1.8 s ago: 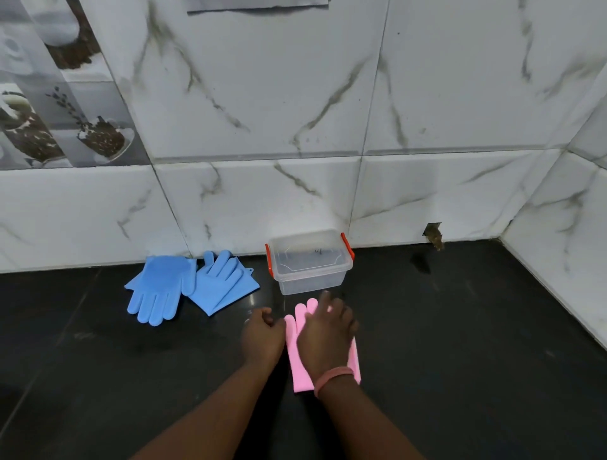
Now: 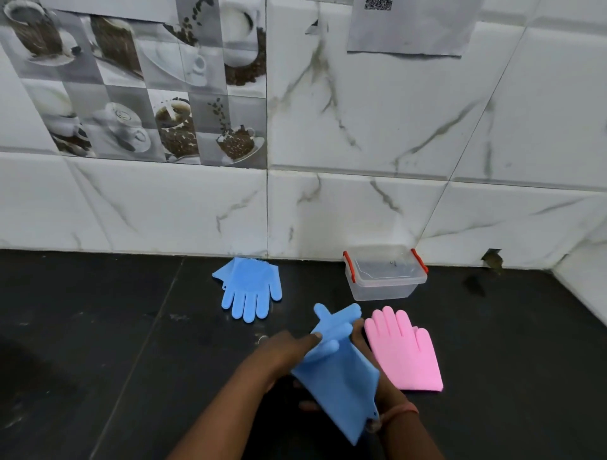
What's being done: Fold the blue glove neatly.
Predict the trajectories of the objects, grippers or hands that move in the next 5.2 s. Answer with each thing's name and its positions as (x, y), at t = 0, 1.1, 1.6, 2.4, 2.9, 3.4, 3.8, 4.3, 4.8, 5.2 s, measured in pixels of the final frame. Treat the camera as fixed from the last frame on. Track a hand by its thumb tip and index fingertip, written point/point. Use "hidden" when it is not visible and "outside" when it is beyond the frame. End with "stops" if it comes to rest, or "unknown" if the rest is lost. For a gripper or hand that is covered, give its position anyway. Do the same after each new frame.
blue silicone glove: (337, 370) (312, 391) (307, 397) (297, 395) (297, 397) (302, 380) stops
blue silicone glove: (249, 285) (249, 285) (249, 285) (249, 285) (249, 285) (249, 285) (252, 278) (261, 275) (283, 304) (313, 300)
left hand: (318, 321)/(311, 332) (303, 353)/(297, 338) (289, 350)/(282, 345) (290, 368)/(289, 339) (292, 368)/(284, 335) (280, 348)/(281, 328) (246, 305)/(242, 299) (233, 268)/(258, 280) (280, 315)/(286, 300) (225, 296)/(264, 298)
right hand: (361, 335)/(355, 345) (343, 438)/(333, 432) (348, 441)/(333, 435) (300, 369)/(309, 337) (301, 366)/(327, 335) (302, 335)/(308, 321) (250, 310)/(247, 304) (276, 236)/(278, 230) (320, 282)/(290, 287) (323, 284)/(305, 283)

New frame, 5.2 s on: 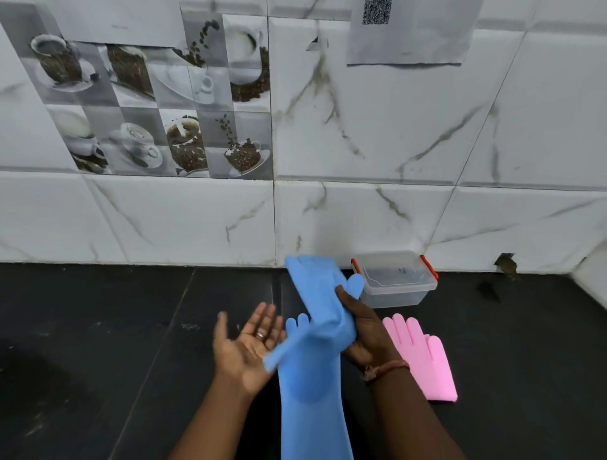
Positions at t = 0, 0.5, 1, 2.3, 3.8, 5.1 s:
blue silicone glove: (321, 308) (312, 404) (312, 398) (311, 403) (312, 400) (312, 397)
left hand: (234, 306)/(272, 307) (296, 386)/(298, 368) (291, 372)/(293, 355) (299, 424)/(293, 427) (285, 361)/(281, 361) (293, 405)/(280, 400)
right hand: (330, 292)/(312, 291) (319, 388)/(315, 371) (322, 376)/(319, 355) (331, 413)/(337, 412) (337, 351)/(339, 356) (328, 393)/(348, 391)

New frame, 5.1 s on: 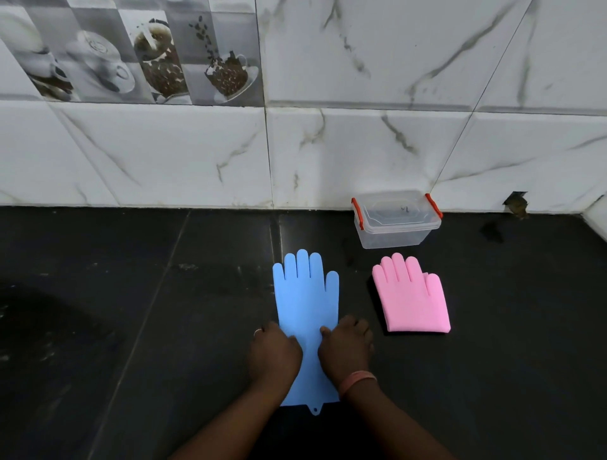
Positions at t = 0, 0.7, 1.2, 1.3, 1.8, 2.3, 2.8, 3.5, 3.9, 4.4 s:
blue silicone glove: (308, 332) (310, 335) (309, 328) (310, 330) (306, 327) (302, 298) (300, 293) (300, 297) (299, 298) (311, 270)
blue silicone glove: (308, 329) (309, 331) (308, 323) (309, 325) (305, 299) (302, 279) hidden hidden hidden hidden
left hand: (290, 336)/(278, 332) (289, 342)/(282, 343) (273, 345)/(290, 326) (279, 351)/(290, 326) (272, 319)/(280, 327) (279, 297)/(278, 310) (283, 299)/(275, 316) (276, 301)/(272, 316) (283, 302)/(277, 305) (295, 290)/(286, 259)
right hand: (324, 326)/(344, 324) (332, 342)/(338, 338) (342, 347)/(325, 325) (334, 343)/(325, 322) (332, 318)/(326, 320) (331, 291)/(330, 299) (320, 288)/(329, 305) (322, 294)/(330, 302) (319, 298)/(334, 291) (332, 282)/(343, 249)

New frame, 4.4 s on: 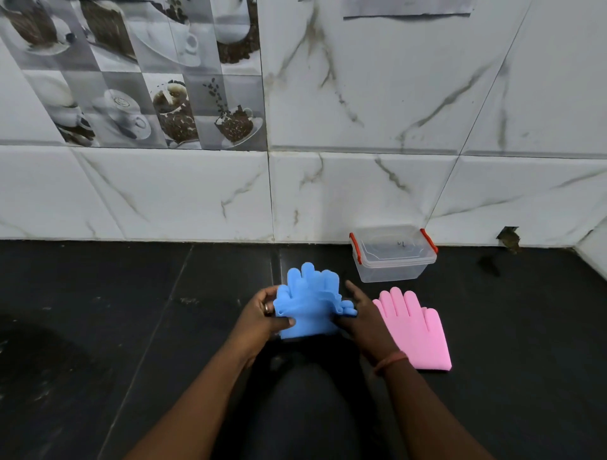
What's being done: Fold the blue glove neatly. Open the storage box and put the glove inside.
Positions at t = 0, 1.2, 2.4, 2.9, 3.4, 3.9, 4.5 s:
blue silicone glove: (310, 305) (322, 334) (327, 325) stops
clear plastic storage box with red latches: (393, 261) (393, 261) (393, 261) (375, 252) (351, 328) (335, 397) (335, 410)
clear plastic box lid: (393, 245) (393, 245) (393, 245) (378, 239) (351, 324) (335, 398) (334, 413)
left hand: (295, 326)/(286, 294) (316, 341)/(311, 315) (309, 302)/(295, 292) (316, 281)/(319, 278) (308, 312)/(304, 323) (281, 357)/(276, 393) (260, 378)/(275, 389)
right hand: (331, 318)/(341, 284) (319, 351)/(328, 315) (349, 290)/(361, 272) (353, 258)/(358, 248) (298, 358)/(309, 350) (391, 375)/(390, 382) (409, 387)/(391, 390)

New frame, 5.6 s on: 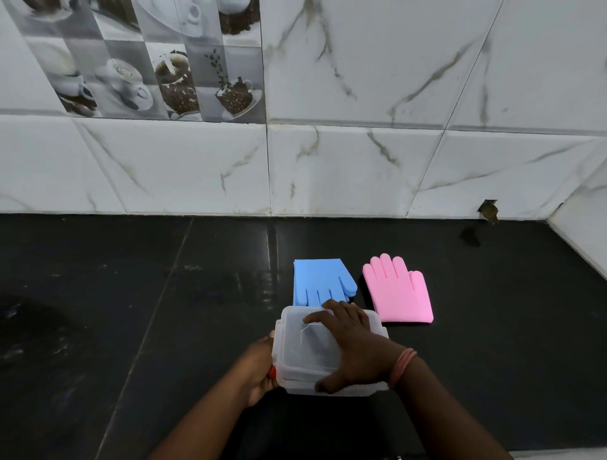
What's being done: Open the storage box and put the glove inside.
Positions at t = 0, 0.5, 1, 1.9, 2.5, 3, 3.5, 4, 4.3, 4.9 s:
blue silicone glove: (322, 282) (322, 282) (322, 282) (312, 285) (315, 268) (302, 270) (303, 268) (311, 259) (324, 278) (325, 296)
clear plastic storage box with red latches: (327, 355) (334, 356) (329, 355) (329, 355) (329, 355) (325, 333) (327, 318) (331, 324) stops
clear plastic box lid: (329, 345) (356, 237) (339, 245) (339, 231) stops
left hand: (280, 338)/(293, 343) (277, 332)/(293, 350) (286, 289)/(288, 303) (299, 282)/(299, 286) (311, 248)/(309, 247) (294, 254)/(305, 258) (291, 257)/(300, 261) (303, 258)/(312, 257) (294, 266)/(311, 270) (311, 282)/(301, 278)
right hand: (317, 382)/(306, 317) (383, 226)/(384, 243) (347, 254)/(343, 254) (314, 274)/(325, 270) (321, 244)/(313, 244) (319, 283)/(311, 295) (344, 271)/(314, 277) (337, 259)/(327, 251) (345, 271)/(338, 253) (345, 287)/(342, 267)

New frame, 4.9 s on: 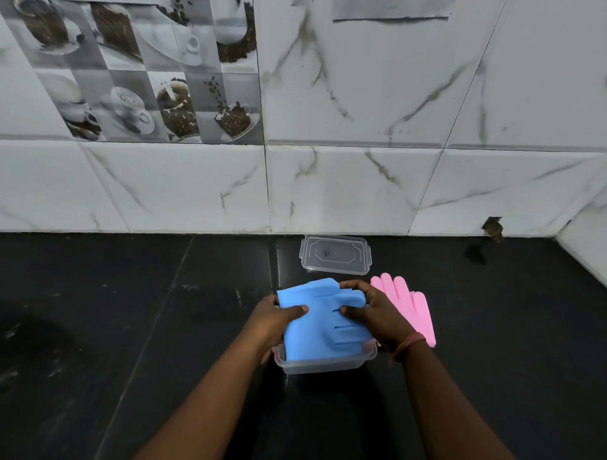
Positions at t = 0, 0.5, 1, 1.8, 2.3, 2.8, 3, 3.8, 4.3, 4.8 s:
blue silicone glove: (321, 321) (326, 326) (326, 336) (335, 348) (331, 343) (329, 344) (328, 343) (318, 339) (316, 336) (318, 322)
clear plastic storage box with red latches: (324, 353) (324, 353) (324, 353) (333, 356) (330, 346) (327, 335) (326, 333) (325, 331) (324, 328) (321, 324)
left hand: (306, 305)/(297, 300) (308, 284)/(311, 303) (314, 292)/(294, 307) (307, 321)/(315, 323) (322, 335)/(326, 317) (313, 342)/(315, 311) (310, 346)/(314, 315) (300, 344)/(298, 324) (296, 343)/(293, 326) (289, 303)/(299, 300)
right hand: (341, 311)/(339, 290) (337, 286)/(342, 306) (335, 311)/(342, 310) (342, 324)/(342, 319) (337, 313)/(342, 308) (332, 342)/(318, 314) (329, 347)/(316, 314) (329, 341)/(327, 323) (332, 345)/(321, 321) (346, 289)/(341, 290)

